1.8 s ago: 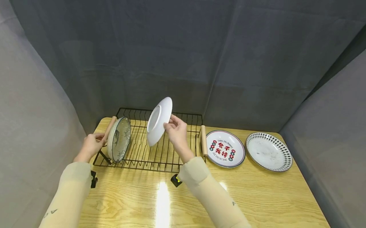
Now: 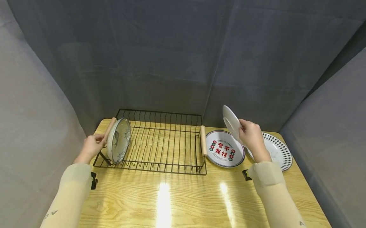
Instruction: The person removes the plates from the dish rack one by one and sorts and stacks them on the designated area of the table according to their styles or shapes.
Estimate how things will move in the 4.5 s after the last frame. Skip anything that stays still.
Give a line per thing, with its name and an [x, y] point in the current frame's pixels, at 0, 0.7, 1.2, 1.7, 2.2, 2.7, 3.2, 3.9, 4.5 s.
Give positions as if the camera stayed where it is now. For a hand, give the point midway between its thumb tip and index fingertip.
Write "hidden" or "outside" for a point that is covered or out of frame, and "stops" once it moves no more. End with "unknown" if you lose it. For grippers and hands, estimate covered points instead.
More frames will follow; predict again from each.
white plate with orange sunburst pattern: [234, 125] [228, 134] [229, 142] [227, 146] stops
right hand: [243, 123] [236, 141] [236, 149] [232, 157] [230, 163] [227, 164] [226, 163] [222, 129] [176, 119]

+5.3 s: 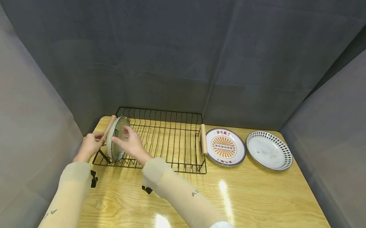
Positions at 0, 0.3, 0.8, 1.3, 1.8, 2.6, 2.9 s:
beige plate with blue fish design: [118, 139] [118, 138] [118, 138] [120, 137] [123, 138] [136, 121] [154, 114]
right hand: [125, 131] [118, 134] [118, 137] [122, 136] [128, 133] [148, 117] [165, 110]

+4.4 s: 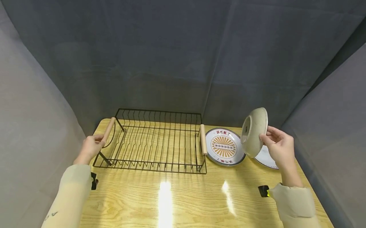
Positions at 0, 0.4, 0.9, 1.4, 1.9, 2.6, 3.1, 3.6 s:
beige plate with blue fish design: [254, 132] [265, 151] [268, 175] [268, 181] [266, 183] [267, 187] [263, 191] [262, 192]
right hand: [263, 131] [277, 149] [280, 171] [279, 182] [277, 187] [266, 198] [253, 203] [252, 204]

